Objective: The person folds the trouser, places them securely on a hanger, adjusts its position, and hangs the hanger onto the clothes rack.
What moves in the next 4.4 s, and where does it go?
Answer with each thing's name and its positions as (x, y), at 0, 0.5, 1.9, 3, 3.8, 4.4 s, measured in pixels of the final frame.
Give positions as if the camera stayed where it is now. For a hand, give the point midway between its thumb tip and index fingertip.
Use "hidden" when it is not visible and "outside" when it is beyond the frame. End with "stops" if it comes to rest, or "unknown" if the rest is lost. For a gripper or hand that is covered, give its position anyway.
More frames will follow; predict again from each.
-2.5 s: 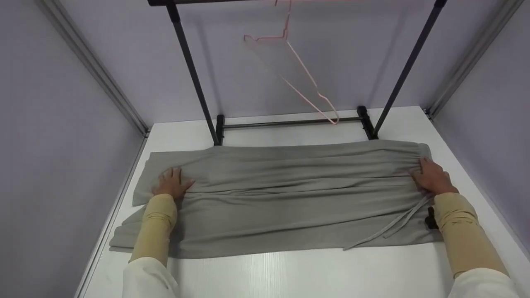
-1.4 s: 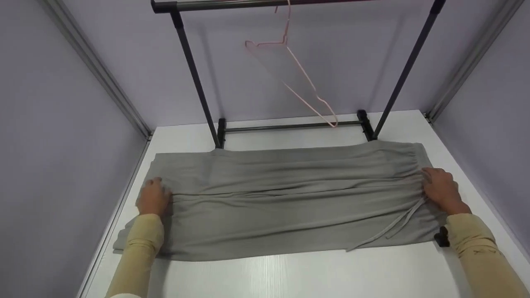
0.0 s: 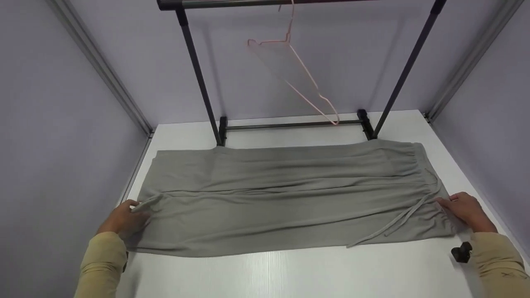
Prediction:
right hand: (444, 201) (445, 199) (432, 206) (439, 223) (453, 232) (465, 221)

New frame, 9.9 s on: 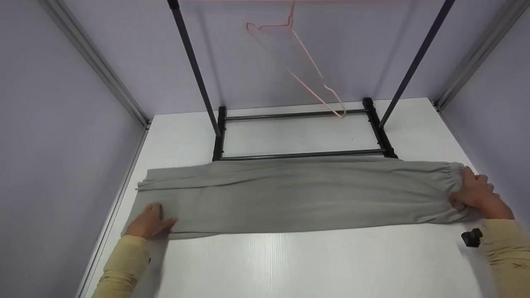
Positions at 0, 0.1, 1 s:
left hand: (167, 212) (170, 203) (196, 182)

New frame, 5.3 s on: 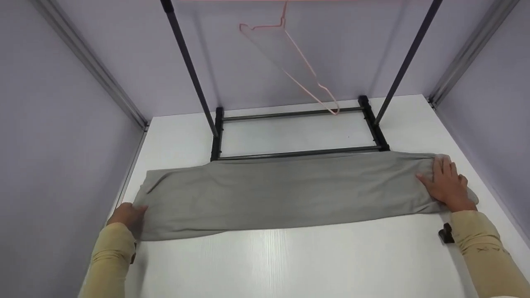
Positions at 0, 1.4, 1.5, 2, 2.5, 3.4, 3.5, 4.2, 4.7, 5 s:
grey trousers: (298, 193) (301, 191) (302, 192) (305, 192) (324, 183) (337, 179) (339, 179) (343, 177) (331, 192) (333, 190)
left hand: (138, 209) (150, 179) (154, 175) (197, 167) (236, 174) (267, 177) (268, 177) (276, 179) (244, 190) (257, 203)
right hand: (427, 166) (388, 163) (375, 165) (308, 179) (254, 181) (266, 164) (268, 163) (278, 161) (298, 150) (312, 149)

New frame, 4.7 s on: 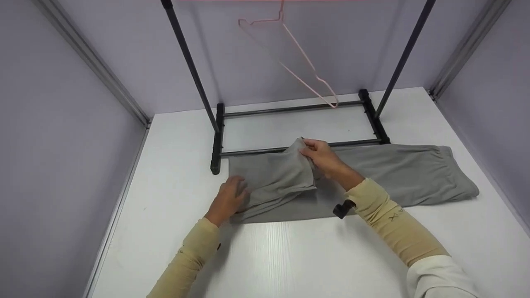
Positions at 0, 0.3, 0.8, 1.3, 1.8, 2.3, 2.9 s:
grey trousers: (331, 185) (333, 183) (344, 181) (354, 179) (361, 178) (367, 177) (373, 178)
left hand: (245, 184) (258, 196) (271, 207) (276, 206) (284, 206) (291, 205) (299, 207)
right hand: (299, 144) (313, 143) (342, 137) (372, 135) (397, 131) (426, 130) (446, 149)

